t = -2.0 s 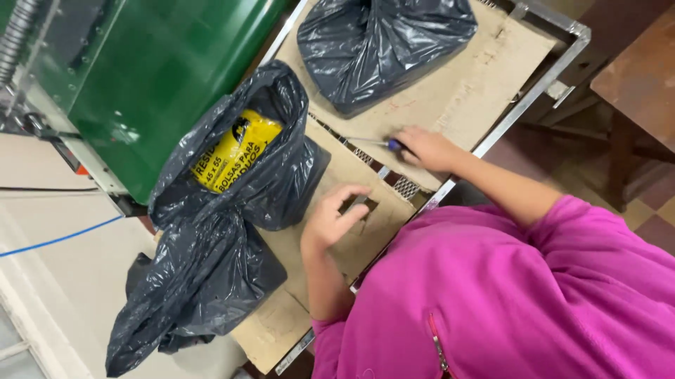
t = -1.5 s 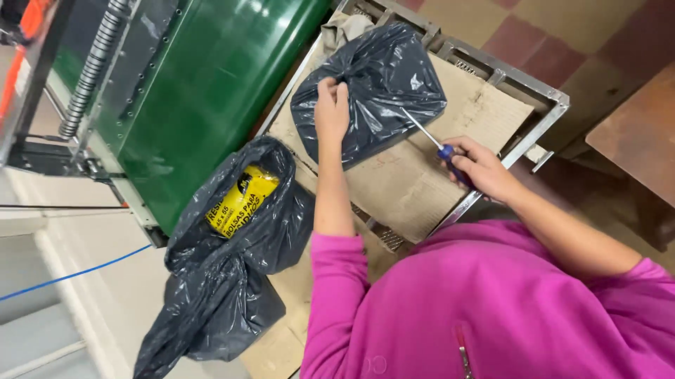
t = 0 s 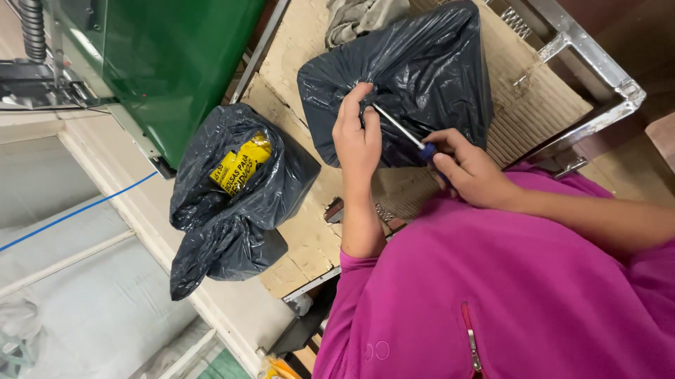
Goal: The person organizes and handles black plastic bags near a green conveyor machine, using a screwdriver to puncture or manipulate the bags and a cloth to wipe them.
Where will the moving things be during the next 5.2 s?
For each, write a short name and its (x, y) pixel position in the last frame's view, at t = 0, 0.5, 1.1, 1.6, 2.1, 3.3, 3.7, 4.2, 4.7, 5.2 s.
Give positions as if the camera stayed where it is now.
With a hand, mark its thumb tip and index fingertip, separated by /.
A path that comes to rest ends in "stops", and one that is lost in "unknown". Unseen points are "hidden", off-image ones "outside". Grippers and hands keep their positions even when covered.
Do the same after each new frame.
blue-handled screwdriver: (420, 145) (416, 148) (415, 146) (415, 141) (404, 130) (396, 134) (396, 129) (392, 129) (380, 131) (370, 114)
black plastic bag of yellow packets: (398, 89) (402, 95) (404, 99) (407, 93) (393, 96) (369, 101) (361, 111) (358, 113) (347, 115) (352, 107)
left hand: (367, 108)/(371, 84) (368, 113)/(368, 86) (365, 114)/(365, 91) (363, 106)/(364, 81) (348, 106)/(343, 88) (334, 97)/(335, 86) (335, 107)/(317, 92) (330, 114)/(323, 91) (314, 116)/(311, 92) (323, 110)/(309, 82)
right hand: (440, 156)/(426, 143) (433, 158)/(422, 145) (433, 159)/(422, 143) (432, 150)/(419, 140) (425, 139)/(413, 126) (414, 146)/(403, 128) (415, 140)/(404, 125) (412, 137)/(398, 125) (396, 131)/(384, 126) (383, 115)/(369, 106)

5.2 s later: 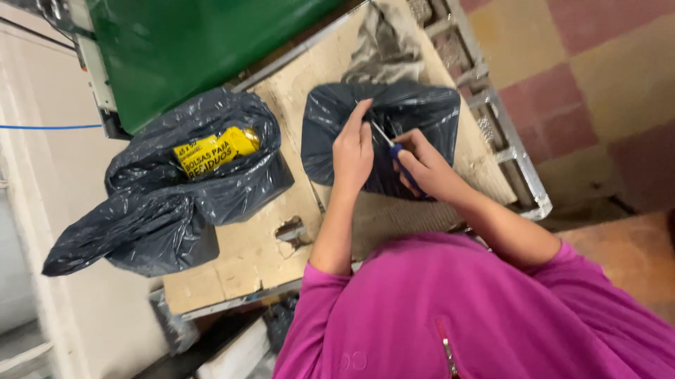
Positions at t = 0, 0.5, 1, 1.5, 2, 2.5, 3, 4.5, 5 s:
blue-handled screwdriver: (393, 147) (419, 138) (423, 117) (449, 66) (403, 34) (405, 48) (434, 18) (446, 152) (477, 129)
black plastic bag of yellow packets: (382, 135) (383, 131) (370, 113) (373, 97) (382, 84) (383, 98) (391, 112) (360, 144) (371, 124)
left hand: (365, 124)/(367, 97) (382, 98)/(376, 102) (361, 79)/(359, 75) (355, 76)/(358, 70) (359, 70)/(359, 67) (378, 96)/(359, 112) (362, 150)/(354, 159) (375, 191)/(378, 179) (302, 135)/(282, 133)
right hand: (404, 152)/(394, 141) (428, 153)/(421, 135) (428, 135)/(428, 116) (428, 86)/(438, 91) (378, 55)/(389, 54) (379, 68)/(392, 66) (406, 40)/(412, 40) (418, 182)/(423, 171) (469, 143)/(471, 140)

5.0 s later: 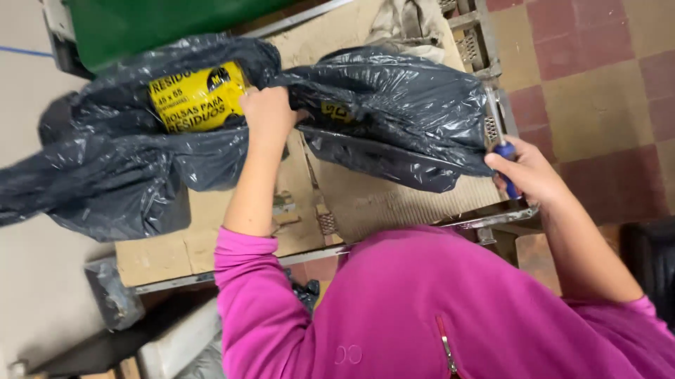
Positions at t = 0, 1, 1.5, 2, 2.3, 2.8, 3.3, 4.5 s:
blue-handled screwdriver: (502, 143) (430, 72) (396, 38) hidden hidden hidden hidden hidden
black plastic bag of yellow packets: (392, 118) (388, 114) (392, 119) (393, 141) (390, 129) (396, 125) (396, 107) (385, 78)
stack of yellow printed packets: hidden (373, 116) (389, 155) (396, 161) (393, 137) (419, 93) (428, 68) (397, 100)
left hand: (306, 115)/(283, 107) (379, 155)/(368, 121) (362, 176)/(347, 170) (370, 171)/(359, 151) (356, 106)/(345, 112) (309, 54)/(328, 56) (308, 37)/(332, 47) (300, 128)/(303, 118)
right hand: (493, 156)/(494, 154) (374, 42)/(373, 37) (453, 180)/(440, 164) (417, 200)/(413, 182) (413, 125)/(428, 104) (455, 49)/(430, 62) (473, 33)/(457, 26) (420, 167)/(414, 154)

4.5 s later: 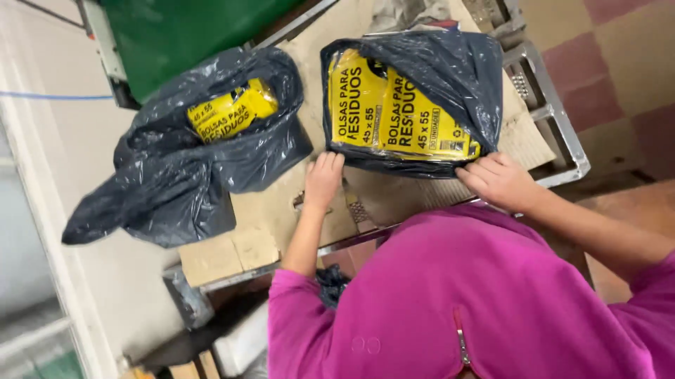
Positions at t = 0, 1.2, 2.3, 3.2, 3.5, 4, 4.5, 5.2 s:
black plastic bag of yellow packets: (411, 103) (404, 124) (401, 113) (407, 122) (408, 115) (411, 114) (415, 111) (405, 113)
stack of yellow printed packets: (427, 121) (426, 144) (436, 130) (435, 130) (437, 130) (440, 129) (446, 130) (446, 127)
left hand: (340, 163)/(341, 153) (365, 182)/(367, 177) (429, 177)/(400, 140) (439, 168)/(412, 135) (434, 170)/(416, 135) (439, 166)/(416, 136) (443, 169)/(419, 133) (445, 164)/(417, 140)
right hand: (462, 182)/(454, 170) (446, 185)/(433, 137) (453, 167)/(485, 118) (446, 163)/(474, 136) (444, 165)/(478, 134) (456, 137)/(484, 123) (454, 131)/(477, 122) (451, 100)/(463, 102)

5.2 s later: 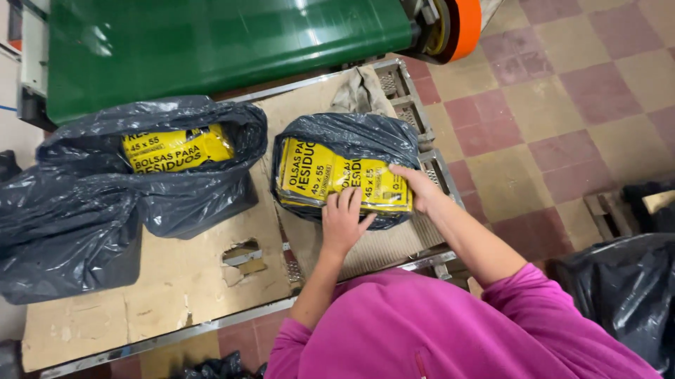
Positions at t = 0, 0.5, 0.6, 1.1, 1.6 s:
black plastic bag of yellow packets: (346, 168) (358, 189) stops
stack of yellow printed packets: (380, 184) (392, 219) (394, 235) (377, 270) (324, 296)
left hand: (377, 211)/(359, 185) (358, 222)/(348, 217) (371, 237)/(361, 230) (366, 304)/(344, 278) (278, 371)/(256, 304)
right hand: (386, 165)/(391, 173) (413, 216)/(413, 217) (414, 231)/(415, 230) (394, 283)/(398, 265) (351, 304)/(348, 276)

